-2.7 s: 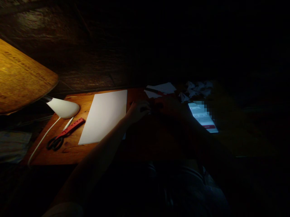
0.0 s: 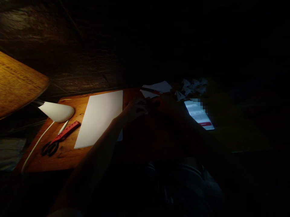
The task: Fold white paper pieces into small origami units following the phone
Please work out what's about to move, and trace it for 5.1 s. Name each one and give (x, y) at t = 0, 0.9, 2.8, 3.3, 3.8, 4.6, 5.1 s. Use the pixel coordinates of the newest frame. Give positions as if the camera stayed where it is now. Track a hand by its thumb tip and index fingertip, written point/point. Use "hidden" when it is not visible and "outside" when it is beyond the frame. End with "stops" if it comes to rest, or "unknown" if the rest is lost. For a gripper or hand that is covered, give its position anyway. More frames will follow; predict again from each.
left hand: (146, 112)/(146, 113) (144, 113)/(147, 114) (142, 113)/(146, 114) (140, 111)/(146, 110) (139, 111)/(144, 112) (138, 113)/(145, 114) (141, 113)/(146, 111)

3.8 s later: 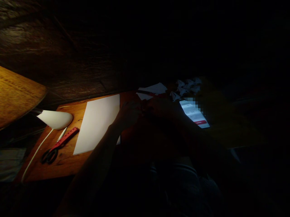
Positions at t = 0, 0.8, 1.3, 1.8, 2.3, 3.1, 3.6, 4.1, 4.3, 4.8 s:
small white folded paper piece: (141, 112) (143, 110) (144, 111) (144, 110) (144, 109) hidden hidden hidden (143, 105) (144, 105)
left hand: (136, 113)/(141, 115) (135, 115)/(142, 116) (138, 116)/(143, 114) (137, 116)/(146, 110) (138, 116)/(145, 112) (140, 112)/(145, 111) (140, 112)/(145, 108) (141, 114)/(145, 102) (142, 113)/(143, 99) (143, 111)/(139, 96)
right hand: (148, 110)/(146, 112) (146, 110)/(144, 112) (147, 111)/(145, 112) (151, 117)/(149, 108) (156, 114)/(161, 100) unknown

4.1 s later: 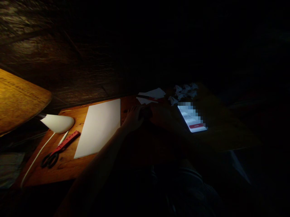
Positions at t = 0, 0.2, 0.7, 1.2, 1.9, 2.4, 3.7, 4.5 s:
left hand: (141, 117)/(145, 106) (142, 116)/(143, 103) (143, 115)/(139, 101) (147, 111)/(145, 111) (143, 111)/(142, 110) (143, 110)/(141, 110) (141, 110)/(137, 112) (139, 107)/(137, 109)
right hand: (149, 116)/(149, 110) (149, 116)/(148, 109) (142, 112)/(143, 110) (143, 105)/(148, 110) (143, 104)/(149, 108) (142, 106)/(146, 108) (140, 106)/(147, 110) (142, 108)/(147, 110)

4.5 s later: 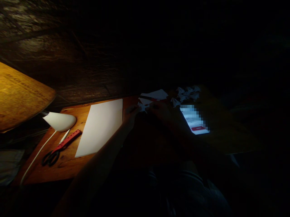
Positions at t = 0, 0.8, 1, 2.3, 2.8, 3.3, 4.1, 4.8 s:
small white folded paper piece: (143, 107) (144, 108) (144, 108) (144, 107) (144, 107) (145, 107) (144, 110) (143, 117)
right hand: (144, 109)/(150, 111) (144, 110)/(146, 108) (145, 111)/(145, 107) (146, 111)/(145, 108) (145, 110)/(145, 108) (145, 110)/(145, 108) (145, 111)/(142, 109) (146, 114)/(146, 114)

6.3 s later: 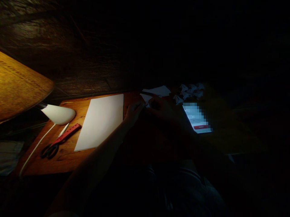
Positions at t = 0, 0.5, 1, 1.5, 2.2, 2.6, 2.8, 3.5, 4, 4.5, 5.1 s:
small white folded paper piece: (147, 105) (148, 104) (149, 104) (149, 103) (148, 103) (148, 108) (148, 108) (146, 107) (144, 110) (147, 104) (144, 102)
right hand: (147, 109)/(149, 105) (148, 107)/(151, 105) (148, 106)/(150, 105) (149, 105)/(150, 105) (146, 104)/(152, 106) (147, 105)/(151, 107) (147, 107)/(151, 108) (146, 105)/(151, 106) (144, 106)/(148, 109) (149, 101)/(153, 105) (145, 106)/(151, 108)

